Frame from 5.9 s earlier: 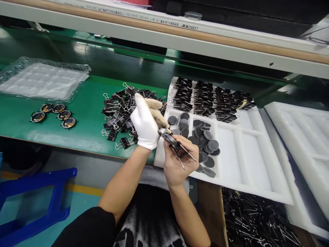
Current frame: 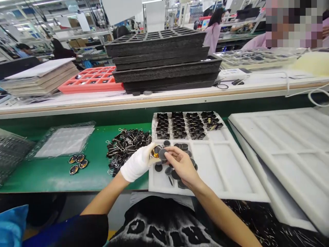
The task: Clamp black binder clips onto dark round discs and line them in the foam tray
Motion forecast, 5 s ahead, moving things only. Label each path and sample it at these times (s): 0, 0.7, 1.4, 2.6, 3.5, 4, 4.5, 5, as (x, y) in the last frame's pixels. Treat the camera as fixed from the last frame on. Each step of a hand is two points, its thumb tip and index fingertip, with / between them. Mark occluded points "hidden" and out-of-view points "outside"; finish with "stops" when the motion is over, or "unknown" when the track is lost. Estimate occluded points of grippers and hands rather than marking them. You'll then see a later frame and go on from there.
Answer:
round black watch case: (157, 152) (173, 173) (162, 160) (163, 163) (170, 156) (171, 149) (168, 152) (163, 157)
dark round disc: (163, 154) (172, 171) (162, 159) (163, 164) (170, 155) (172, 148) (169, 152) (163, 156)
black binder clip: hidden hidden (130, 135) (159, 159) (165, 161) (171, 156) (167, 159) (162, 163)
left hand: (159, 158)/(158, 144) (132, 138)/(127, 142) (132, 133)/(129, 138) (154, 167)/(143, 165) (151, 159)/(147, 163) (141, 138)/(137, 138) (137, 139)/(135, 135) (141, 138)/(140, 135)
right hand: (164, 152)/(163, 150) (174, 171)/(171, 167) (162, 158)/(161, 156) (163, 167)/(160, 163) (171, 156)/(170, 151) (173, 147)/(171, 147) (170, 151)/(166, 148) (164, 156)/(161, 151)

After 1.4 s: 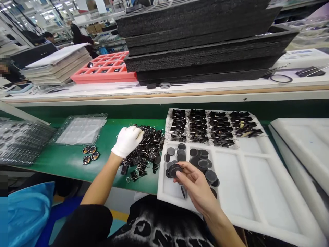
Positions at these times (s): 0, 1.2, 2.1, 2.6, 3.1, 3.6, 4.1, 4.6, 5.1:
round black watch case: (175, 172) (178, 177) (186, 167) (188, 159) (184, 162) (177, 167) (178, 178) (186, 186) (180, 180)
dark round disc: (176, 170) (178, 177) (186, 166) (190, 158) (185, 162) (177, 166) (178, 177) (187, 184) (181, 178)
black binder clip: (140, 132) (172, 169) (180, 173) (188, 168) (182, 171) (176, 174) (182, 188) (186, 194) (184, 189)
black binder clip: hidden hidden hidden hidden hidden (147, 138) (175, 164) (171, 170) (131, 134)
left hand: (142, 131)/(139, 135) (166, 177)/(152, 173) (162, 166)/(156, 169) (152, 138)/(148, 137) (147, 138)/(146, 133) (152, 138)/(151, 135) (160, 168)/(162, 158) (161, 175)/(149, 172) (128, 137)/(120, 145)
right hand: (176, 170)/(175, 165) (177, 181)/(173, 175) (187, 169)/(186, 161) (192, 158)/(188, 155) (186, 161)/(181, 156) (178, 166)/(175, 158) (179, 181)/(173, 174) (186, 185)/(178, 180) (179, 178)/(172, 174)

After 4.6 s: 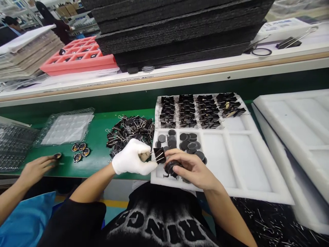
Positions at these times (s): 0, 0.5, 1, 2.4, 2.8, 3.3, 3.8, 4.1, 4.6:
round black watch case: (173, 167) (167, 163) (117, 114) (113, 125) (108, 123) (111, 115) (160, 121) (178, 124) (221, 124)
dark round disc: (174, 166) (168, 161) (117, 113) (114, 125) (109, 122) (113, 114) (160, 119) (177, 123) (219, 123)
black binder clip: (173, 174) (171, 171) (121, 112) (116, 124) (111, 121) (118, 113) (167, 119) (184, 125) (227, 125)
black binder clip: (159, 155) (118, 127) hidden (112, 128) (108, 126) (112, 117) (143, 120) (168, 123) (212, 126)
left hand: (150, 162)/(137, 160) (115, 129)/(108, 138) (98, 112)/(96, 124) (101, 118)/(101, 121) (94, 115)/(102, 117) (100, 107)/(109, 120) unknown
right hand: (173, 166)/(166, 164) (166, 162)/(160, 158) (120, 119)/(116, 112) (117, 129)/(112, 124) (111, 127)/(108, 124) (111, 121)/(117, 123) (158, 127)/(160, 130) (174, 134)/(177, 134) (222, 127)/(217, 120)

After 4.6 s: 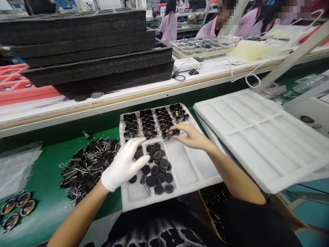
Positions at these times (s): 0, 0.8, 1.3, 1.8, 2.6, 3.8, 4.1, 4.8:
round black watch case: (171, 133) (188, 122) (184, 126) stops
dark round disc: (171, 132) (188, 121) hidden hidden hidden hidden hidden hidden
black binder clip: (176, 132) (192, 120) hidden hidden hidden hidden hidden hidden
black binder clip: (166, 136) (183, 124) hidden hidden hidden hidden hidden hidden
round black watch case: (27, 208) (27, 208) (29, 211) (30, 214) (90, 175) (116, 168) (119, 168) (132, 166)
dark round disc: hidden hidden hidden (151, 154) (90, 183) (107, 171) (111, 170) (125, 169)
left hand: (147, 155)/(146, 139) (126, 161)/(130, 153) (20, 198)/(20, 188) (43, 207)/(19, 213) (90, 180)/(78, 176) (108, 172)/(111, 156) (110, 169)/(111, 155) (74, 175)/(72, 175)
right hand: (173, 135)/(169, 130) (186, 124)/(186, 121) (164, 153)/(160, 148) (154, 155)/(152, 156) (103, 182)/(87, 187) (125, 176)/(108, 175) (123, 175)/(110, 171) (123, 168)/(128, 164)

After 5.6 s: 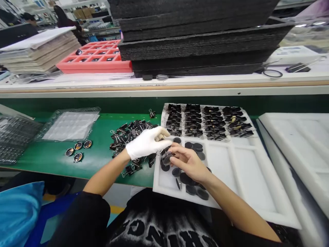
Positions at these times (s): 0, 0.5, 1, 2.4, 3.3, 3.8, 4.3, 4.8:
round black watch case: (168, 158) (182, 149) (184, 146) (193, 137) (180, 155) (190, 148) (162, 132) (126, 117)
dark round disc: (168, 158) (182, 149) (184, 145) (194, 136) (180, 155) (190, 146) (162, 131) (126, 116)
black binder clip: (161, 137) (178, 141) (173, 141) (195, 144) (188, 158) (197, 149) (169, 134) (128, 115)
black binder clip: (152, 114) (152, 114) (152, 114) (154, 112) (166, 149) (161, 144) (116, 124) (121, 126)
left hand: (171, 143)/(169, 137) (173, 153)/(161, 152) (170, 147)/(163, 152) (162, 110)/(160, 111) (169, 157)/(161, 147) (167, 147)/(155, 149) (116, 118)/(112, 128) (110, 106)/(110, 113)
right hand: (170, 158)/(167, 153) (184, 149)/(180, 146) (188, 144)/(184, 143) (194, 133)/(191, 137) (176, 159)/(175, 153) (186, 149)/(184, 146) (156, 140)/(156, 128) (124, 119)/(124, 116)

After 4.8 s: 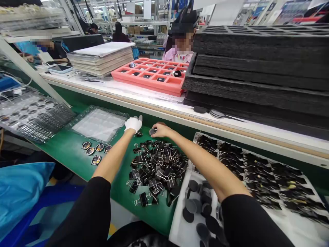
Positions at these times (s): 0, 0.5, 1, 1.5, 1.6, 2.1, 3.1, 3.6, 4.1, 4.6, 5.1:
round black watch case: (153, 131) (148, 134) (145, 134) (145, 135) (145, 135) (143, 135) (317, 221) (313, 218) hidden hidden hidden
dark round disc: (153, 130) (148, 133) (145, 134) (145, 134) (145, 135) (143, 135) (318, 220) (314, 217) hidden hidden hidden
black binder clip: (156, 130) (151, 132) (148, 133) (148, 134) (148, 134) (146, 134) outside (326, 224) hidden hidden hidden
black binder clip: (139, 134) (140, 136) (141, 135) (140, 135) (140, 136) (139, 136) outside (316, 221) hidden hidden hidden
round black watch case: (96, 160) (96, 160) (96, 160) (96, 160) (96, 160) (96, 160) (96, 160) (96, 160) (96, 160) (103, 162) (204, 214)
dark round disc: hidden hidden hidden hidden hidden hidden hidden hidden hidden (248, 240) (218, 225)
left hand: (141, 115)/(137, 121) (138, 122)/(135, 123) (137, 124)/(135, 122) (137, 123)/(135, 122) (137, 123)/(135, 123) (137, 121)/(136, 123) (213, 239)/(232, 234) (203, 230)/(213, 228) (91, 155)/(83, 149) (109, 161)/(100, 151) (205, 224)/(209, 187)
right hand: (151, 133)/(151, 129) (149, 138)/(146, 133) (145, 139)/(143, 134) (144, 139)/(142, 135) (144, 139)/(142, 134) (143, 139)/(141, 135) (309, 221)/(302, 209) (308, 218)/(307, 212) (254, 245)/(247, 223) (248, 238)/(250, 237) (228, 230)/(225, 226)

